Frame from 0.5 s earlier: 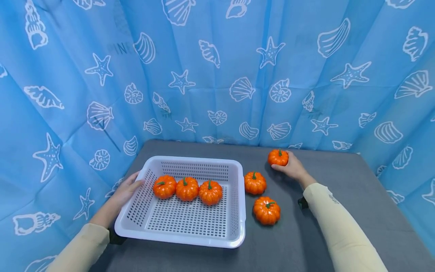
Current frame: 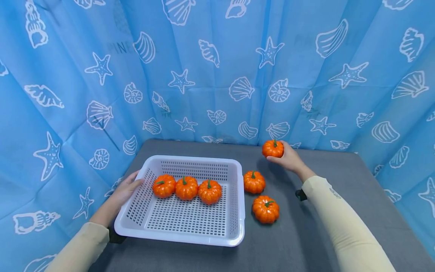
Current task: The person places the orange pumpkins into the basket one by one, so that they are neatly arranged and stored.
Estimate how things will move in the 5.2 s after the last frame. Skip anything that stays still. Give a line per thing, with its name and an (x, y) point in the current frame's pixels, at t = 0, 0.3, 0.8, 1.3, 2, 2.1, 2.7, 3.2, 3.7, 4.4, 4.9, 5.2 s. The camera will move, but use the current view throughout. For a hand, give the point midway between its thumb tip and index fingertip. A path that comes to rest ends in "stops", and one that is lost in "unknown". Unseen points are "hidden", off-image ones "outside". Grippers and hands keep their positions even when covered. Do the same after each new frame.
small orange pumpkin: (273, 150) (270, 147) (266, 143) (254, 142) (232, 147) (228, 148) (203, 160) (194, 165) (181, 169) (167, 185) (162, 196) (159, 202)
right hand: (277, 149) (275, 146) (270, 141) (257, 141) (234, 147) (231, 148) (207, 160) (196, 165) (184, 169) (169, 185) (164, 197) (161, 201)

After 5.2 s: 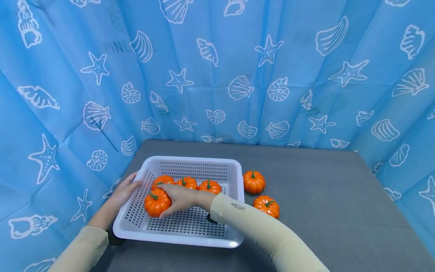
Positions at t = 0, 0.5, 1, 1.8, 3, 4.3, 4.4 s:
small orange pumpkin: (158, 203) (156, 210) (153, 216) stops
right hand: (160, 202) (159, 209) (157, 216) (158, 216) (169, 193) (246, 151) (252, 154)

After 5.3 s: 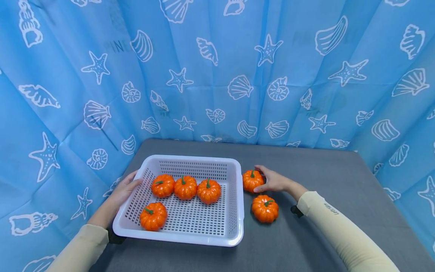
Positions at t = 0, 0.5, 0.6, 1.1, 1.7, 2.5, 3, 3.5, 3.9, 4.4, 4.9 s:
small orange pumpkin: (253, 181) (253, 181) (253, 181) (253, 180) (258, 172) (250, 153) (225, 152) (194, 157) (178, 167) (171, 183) (173, 199)
right hand: (258, 176) (257, 179) (257, 179) (257, 179) (262, 171) (253, 153) (227, 152) (197, 159) (181, 168) (175, 184) (177, 201)

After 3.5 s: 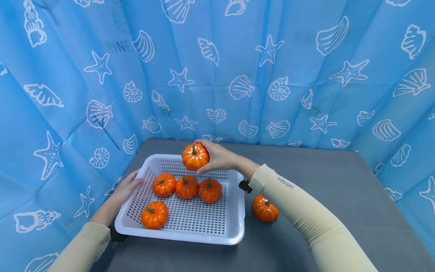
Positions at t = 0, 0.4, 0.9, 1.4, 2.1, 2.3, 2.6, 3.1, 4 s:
small orange pumpkin: (195, 156) (180, 166) (172, 182) (175, 198) (176, 210) (177, 211) (178, 212) (179, 215) (179, 217)
right hand: (198, 158) (182, 167) (176, 183) (178, 200) (180, 211) (180, 212) (181, 212) stops

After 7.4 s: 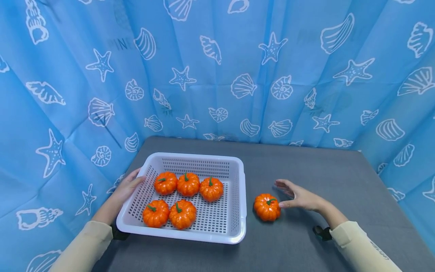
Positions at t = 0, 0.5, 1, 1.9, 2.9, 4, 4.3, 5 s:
small orange pumpkin: (267, 207) (267, 207) (267, 207) (267, 207) (268, 206) (273, 181) (267, 172) (239, 169)
right hand: (283, 191) (279, 200) (276, 204) (271, 205) (272, 202) (276, 179) (270, 170) (242, 167)

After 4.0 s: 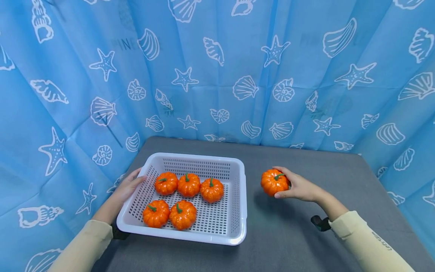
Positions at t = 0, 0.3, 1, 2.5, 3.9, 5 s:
small orange pumpkin: (275, 183) (269, 174) (241, 170) (212, 207) (209, 219) (209, 220)
right hand: (277, 181) (271, 172) (243, 169) (214, 207) (210, 219) (210, 218)

